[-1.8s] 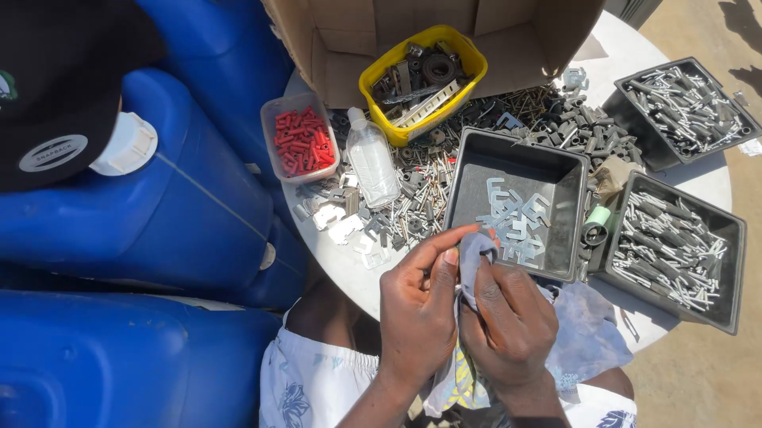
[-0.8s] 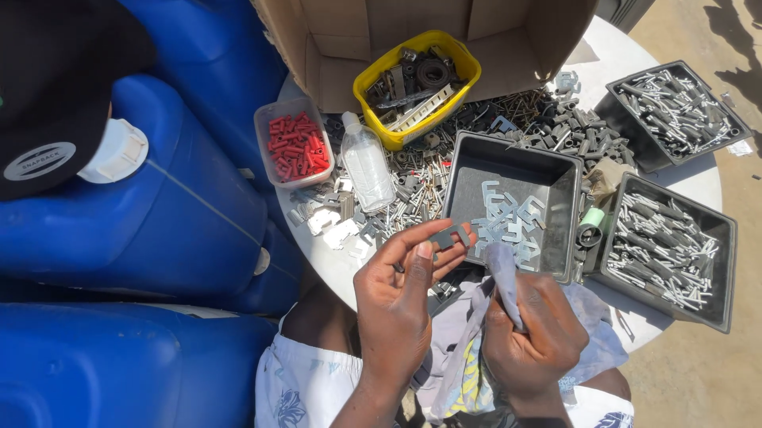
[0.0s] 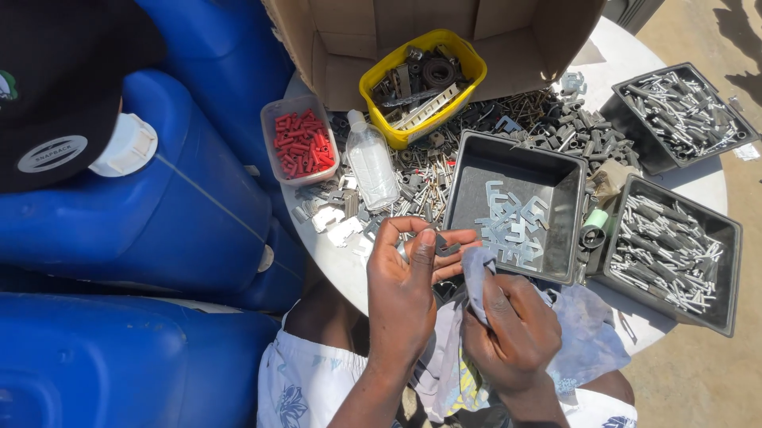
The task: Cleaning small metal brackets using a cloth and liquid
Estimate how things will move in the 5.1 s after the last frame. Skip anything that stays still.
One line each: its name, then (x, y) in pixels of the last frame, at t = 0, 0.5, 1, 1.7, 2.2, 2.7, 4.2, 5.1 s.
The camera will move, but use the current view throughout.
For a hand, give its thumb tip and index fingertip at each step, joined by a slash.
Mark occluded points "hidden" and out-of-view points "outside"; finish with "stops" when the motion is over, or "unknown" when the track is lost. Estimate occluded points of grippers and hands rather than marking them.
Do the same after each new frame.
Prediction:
lavender patterned cloth: (474, 297) (447, 283) (497, 285) (481, 277) (456, 283) (466, 273) (526, 333) (490, 326)
small notched metal bracket: (444, 245) (443, 245) (464, 262) (474, 241) (460, 234) (455, 250) hidden hidden
left hand: (429, 229)/(430, 235) (419, 236)/(425, 242) (458, 251)/(455, 234) (466, 252)/(486, 228) (445, 247)/(469, 222) (447, 263)/(466, 226) (474, 220)/(503, 196) (347, 229)/(335, 228)
right hand: (484, 287)/(474, 268) (459, 297)/(452, 275) (476, 273)/(493, 255) (496, 277)/(487, 259) (479, 295)/(459, 267) (490, 287)/(473, 258) (622, 289)/(612, 298) (564, 291)/(550, 284)

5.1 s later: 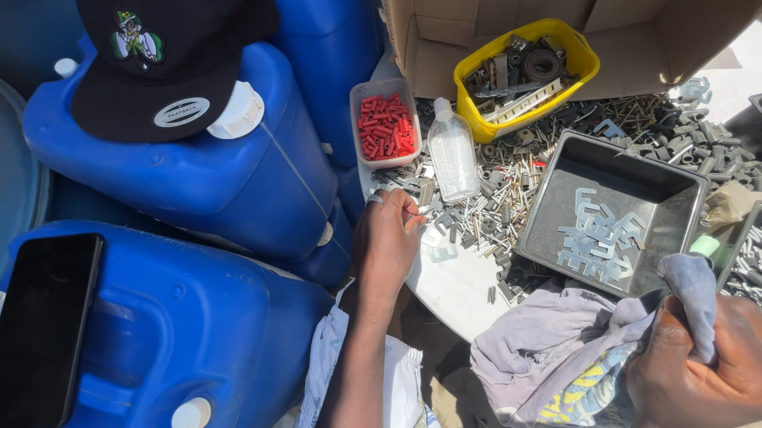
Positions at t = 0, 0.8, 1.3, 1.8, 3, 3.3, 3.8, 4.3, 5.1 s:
lavender patterned cloth: (571, 345) (561, 296) (566, 288) (567, 284) (579, 304) (544, 296) (540, 301) (579, 307) (537, 292)
small notched metal bracket: (419, 213) (604, 254) (591, 248) hidden (555, 245) (571, 244) (548, 248) (558, 253) (528, 239)
left hand: (421, 220)/(412, 217) (575, 265)/(604, 246) (566, 263)/(591, 241) (567, 264)/(588, 241) (537, 252)/(557, 233) (544, 265)/(581, 233) (539, 245)/(548, 247) (554, 255)/(543, 262) (530, 244)/(559, 237)
right hand: (671, 324)/(654, 313) (564, 311)/(571, 287) (574, 303)/(577, 276) (589, 298)/(580, 271) (597, 313)/(589, 277) (563, 310)/(554, 281) (561, 321)/(543, 290) (584, 304)/(586, 273) (553, 303)/(548, 277)

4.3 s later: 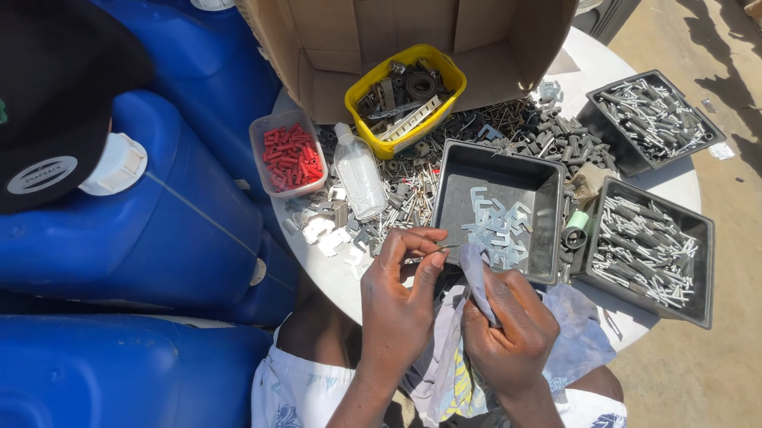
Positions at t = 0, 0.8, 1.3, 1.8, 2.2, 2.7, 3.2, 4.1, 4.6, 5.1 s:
lavender patterned cloth: (474, 291) (440, 286) (439, 286) (465, 329) (471, 288) (462, 275) (456, 281) (459, 280) (466, 295) (477, 325)
small notched metal bracket: (443, 247) (419, 239) (418, 240) (462, 249) (458, 245) (450, 248) (475, 242) (447, 251) (436, 240) (428, 237)
left hand: (439, 249)/(434, 257) (419, 244)/(446, 232) (417, 242)/(444, 236) (454, 254)/(465, 239) (445, 251)/(466, 239) (445, 257)/(460, 240) (446, 257)/(473, 241) (444, 257)/(458, 244) (419, 247)/(434, 233) (416, 236)/(421, 230)
right hand: (478, 288)/(473, 260) (456, 293)/(446, 270) (459, 296)/(443, 269) (469, 271)/(478, 257) (484, 286)/(473, 266) (482, 282)/(464, 258) (475, 297)/(461, 266) (477, 285)/(466, 260) (478, 294)/(469, 277) (535, 290)/(526, 265)

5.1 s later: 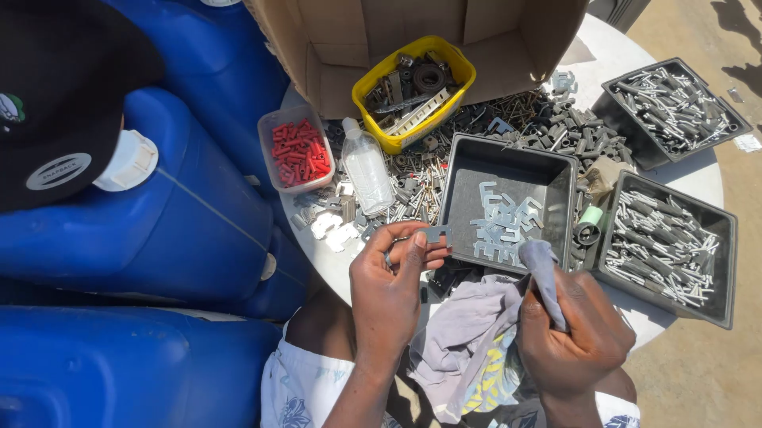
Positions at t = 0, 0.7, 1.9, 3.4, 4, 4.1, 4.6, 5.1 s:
lavender patterned cloth: (482, 323) (504, 331) (487, 330) (470, 279) (457, 283) (475, 279) (488, 279) (475, 278)
small notched metal bracket: (372, 263) (372, 263) (363, 269) hidden hidden (450, 252) (469, 261) (464, 256)
left hand: (421, 234)/(427, 228) (323, 212)/(326, 211) (363, 266)/(368, 268) (456, 266)/(472, 240) (443, 257)/(468, 244) (448, 263)/(469, 241) (464, 268)/(483, 249) (462, 263)/(474, 248)
right hand: (542, 289)/(533, 263) (591, 277)/(586, 299) (562, 289)/(559, 281) (491, 288)/(476, 266) (468, 288)/(460, 270) (498, 287)/(478, 263) (499, 276)/(490, 255) (494, 285)/(483, 260)

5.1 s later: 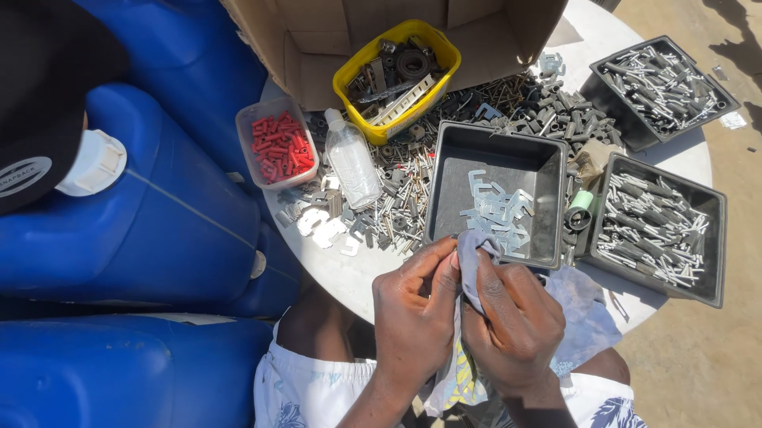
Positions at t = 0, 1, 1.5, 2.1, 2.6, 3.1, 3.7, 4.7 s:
lavender patterned cloth: (468, 271) (474, 277) (459, 318) (483, 303) (477, 272) (460, 279) (471, 278) (477, 319)
small notched metal bracket: (457, 250) (447, 239) (416, 237) (425, 237) (459, 248) (470, 240) (457, 250) (469, 273)
left hand: (454, 257)/(466, 241) (456, 257)/(465, 226) (429, 238)/(426, 226) (421, 246)/(429, 227) (450, 266)/(466, 232) (455, 266)/(475, 231) (450, 264)/(465, 236) (450, 260)/(461, 261)
right hand: (488, 278)/(475, 253) (471, 273)/(468, 252) (490, 278)/(481, 265) (506, 282)/(505, 250) (490, 286)/(476, 257) (477, 295)/(466, 275) (485, 291)/(479, 264) (495, 286)/(483, 277)

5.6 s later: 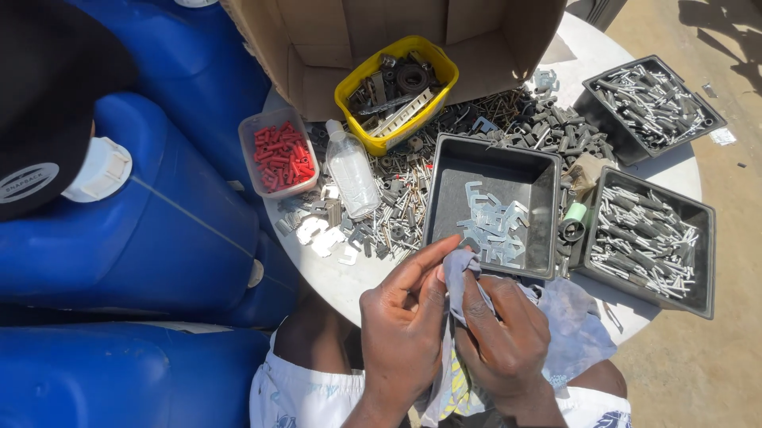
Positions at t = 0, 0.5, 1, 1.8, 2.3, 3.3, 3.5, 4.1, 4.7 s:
lavender patterned cloth: (456, 285) (461, 277) (456, 283) (460, 284) (481, 285) (429, 290) (469, 282) (521, 326) (483, 331)
small notched metal bracket: (468, 244) (443, 249) (460, 241) (437, 252) (444, 249) (415, 247) (431, 260) hidden hidden
left hand: (444, 269)/(456, 241) (435, 266)/(441, 238) (443, 266)/(454, 241) (427, 263)/(436, 242) (437, 263)/(442, 238) (406, 247)/(424, 238) (413, 247)/(429, 241) (457, 202)/(469, 161) (314, 229)/(306, 220)
right hand: (474, 302)/(461, 275) (472, 291)/(466, 263) (467, 294)/(464, 272) (474, 281)/(463, 265) (479, 277)/(474, 253) (444, 304)/(435, 280) (484, 281)/(474, 261) (609, 266)/(604, 301) (554, 258)/(559, 302)

